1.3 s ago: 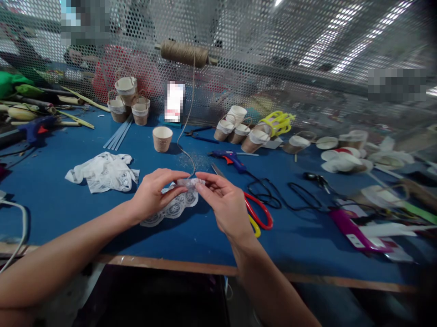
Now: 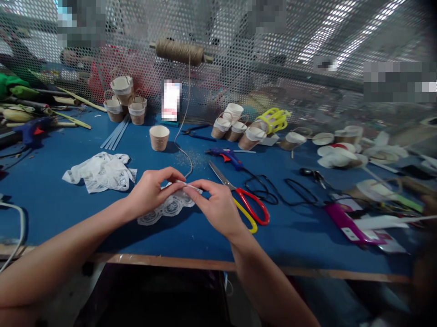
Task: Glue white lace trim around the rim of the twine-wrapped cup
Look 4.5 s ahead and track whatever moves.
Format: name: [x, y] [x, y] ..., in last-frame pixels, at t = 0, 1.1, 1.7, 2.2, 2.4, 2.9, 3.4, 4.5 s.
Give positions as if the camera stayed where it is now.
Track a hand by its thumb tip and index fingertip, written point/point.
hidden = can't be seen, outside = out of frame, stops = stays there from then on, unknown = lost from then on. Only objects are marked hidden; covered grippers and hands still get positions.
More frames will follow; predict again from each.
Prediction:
white lace strip: [171, 205] [183, 211] [187, 213] [188, 211] [188, 214] [190, 213] [184, 207] [188, 174]
left hand: [183, 183]/[183, 183] [204, 188]/[195, 182] [205, 187]/[198, 183] [211, 188]/[205, 188] [210, 187]/[205, 188] [208, 206]/[203, 197] [178, 209]/[167, 209] [165, 178]/[156, 178]
right hand: [184, 188]/[184, 190] [207, 184]/[206, 191] [212, 190]/[210, 194] [216, 192]/[213, 190] [216, 193]/[213, 193] [219, 187]/[217, 191] [229, 181]/[225, 185] [223, 158]/[226, 162]

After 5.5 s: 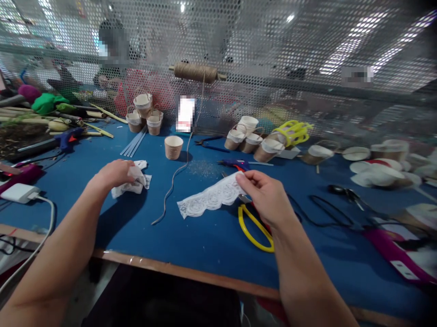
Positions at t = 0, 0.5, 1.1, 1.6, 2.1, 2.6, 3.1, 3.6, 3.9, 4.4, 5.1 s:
white lace strip: [210, 197] [212, 198] [218, 196] [207, 189] [203, 192] [203, 196] [199, 197] [208, 206] [216, 202] [241, 206] [208, 205]
crumpled pile of white lace: [131, 183] [141, 168] stops
left hand: [133, 179]/[132, 171] [171, 174]/[171, 170] [194, 200]/[183, 204] [178, 188]/[173, 182] [175, 177]/[175, 177] [174, 179]/[175, 179] [170, 183]/[170, 186] [216, 204]/[208, 202] [197, 207]/[185, 208] [172, 190]/[164, 192] [182, 206]/[174, 207]
right hand: [234, 176]/[235, 182] [237, 176]/[238, 183] [248, 178]/[252, 182] [242, 183]/[246, 182] [239, 189]/[239, 192] [237, 196]/[240, 201] [234, 197]/[233, 200] [214, 193]/[211, 197] [240, 185]/[241, 192] [258, 187]/[259, 192] [241, 195]/[242, 201]

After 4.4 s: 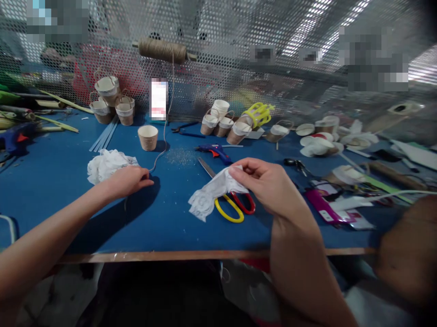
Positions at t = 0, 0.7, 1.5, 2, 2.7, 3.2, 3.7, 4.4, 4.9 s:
white lace strip: [214, 189] [186, 191] [178, 189] [180, 197] [182, 201] [185, 198] [186, 201] [184, 202] [205, 174]
left hand: [152, 181]/[145, 184] [162, 196]/[154, 198] [168, 197]/[177, 185] [172, 182]/[182, 179] [175, 183]/[177, 185] [183, 180]/[178, 183] [186, 184]/[185, 175] [188, 180]/[183, 183] [200, 167]/[195, 163]
right hand: [227, 170]/[229, 174] [215, 178]/[217, 183] [177, 183]/[178, 185] [181, 184]/[179, 189] [181, 182]/[180, 190] [188, 181]/[185, 187] [192, 186]/[185, 191] [185, 190]/[185, 182] [224, 143]/[221, 149]

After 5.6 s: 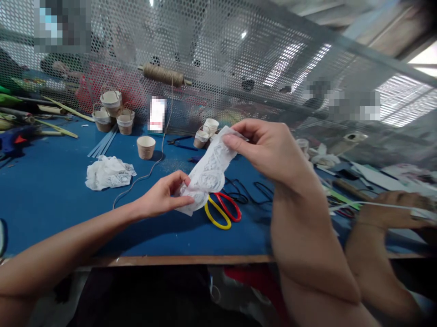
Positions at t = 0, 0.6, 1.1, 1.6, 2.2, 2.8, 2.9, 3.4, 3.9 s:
white lace strip: [208, 173] [211, 174] [208, 172] [201, 176] [186, 185] [175, 212] [177, 212] [179, 197] [173, 204]
left hand: [196, 201]/[189, 189] [180, 196]/[174, 204] [172, 184]/[167, 194] [166, 182]/[162, 185] [156, 172]/[154, 173] [186, 188]/[190, 186] [191, 186]/[191, 181] [185, 187]/[181, 190] [181, 196]/[167, 200]
right hand: [224, 138]/[222, 143] [238, 139]/[238, 143] [237, 145]/[238, 147] [235, 156]/[233, 159] [220, 180]/[220, 182] [174, 196]/[173, 182] [173, 192]/[171, 187] [182, 178]/[180, 172] [184, 175]/[184, 184]

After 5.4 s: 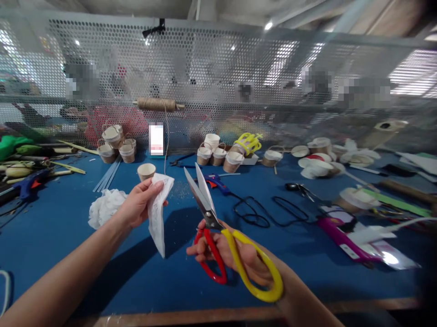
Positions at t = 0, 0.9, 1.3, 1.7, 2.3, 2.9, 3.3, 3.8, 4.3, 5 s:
white lace strip: [158, 209] [159, 192] [159, 194] [161, 197] [165, 206] [167, 209] [168, 210] [169, 213] [165, 214] [161, 211]
scissors with red and yellow handles: [216, 225] [215, 225] [216, 226] [214, 226] [209, 227] [211, 228] [212, 228] [213, 231] [211, 232] [206, 219]
left hand: [166, 183]/[164, 185] [169, 174]/[167, 175] [169, 174]/[167, 175] [174, 182]/[172, 183] [179, 196]/[181, 194] [181, 201]/[180, 203] [180, 202]/[180, 203] [183, 207]/[180, 210] [184, 205]/[176, 210] [183, 197]/[173, 203]
right hand: [241, 245]/[201, 226] [234, 237]/[204, 231] [238, 238]/[204, 231] [235, 239]/[202, 232] [230, 232]/[198, 234] [236, 225]/[204, 239] [237, 226]/[205, 242] [248, 242]/[201, 241] [243, 235]/[202, 243] [231, 216]/[196, 228]

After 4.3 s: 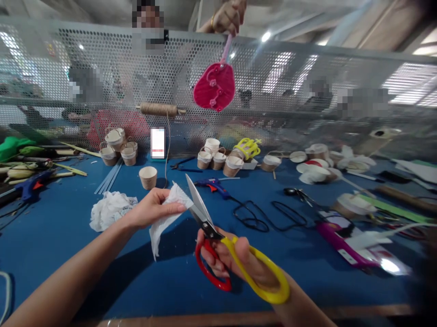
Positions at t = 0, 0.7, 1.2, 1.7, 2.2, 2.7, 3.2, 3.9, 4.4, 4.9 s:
white lace strip: [167, 216] [163, 214] [168, 211] [170, 219] [164, 221] [164, 221] [165, 224] [164, 226] [164, 229] [165, 229]
scissors with red and yellow handles: [213, 234] [208, 221] [208, 224] [209, 227] [210, 230] [207, 230] [207, 231] [207, 232] [212, 227] [227, 230]
left hand: [185, 208]/[178, 213] [185, 200]/[175, 206] [189, 201]/[179, 207] [193, 208]/[181, 213] [184, 211]/[174, 217] [182, 211]/[175, 217] [184, 214]/[173, 222] [185, 216]/[173, 223] [185, 218]/[175, 225] [187, 216]/[177, 224]
right hand: [243, 238]/[203, 246] [232, 219]/[197, 231] unknown

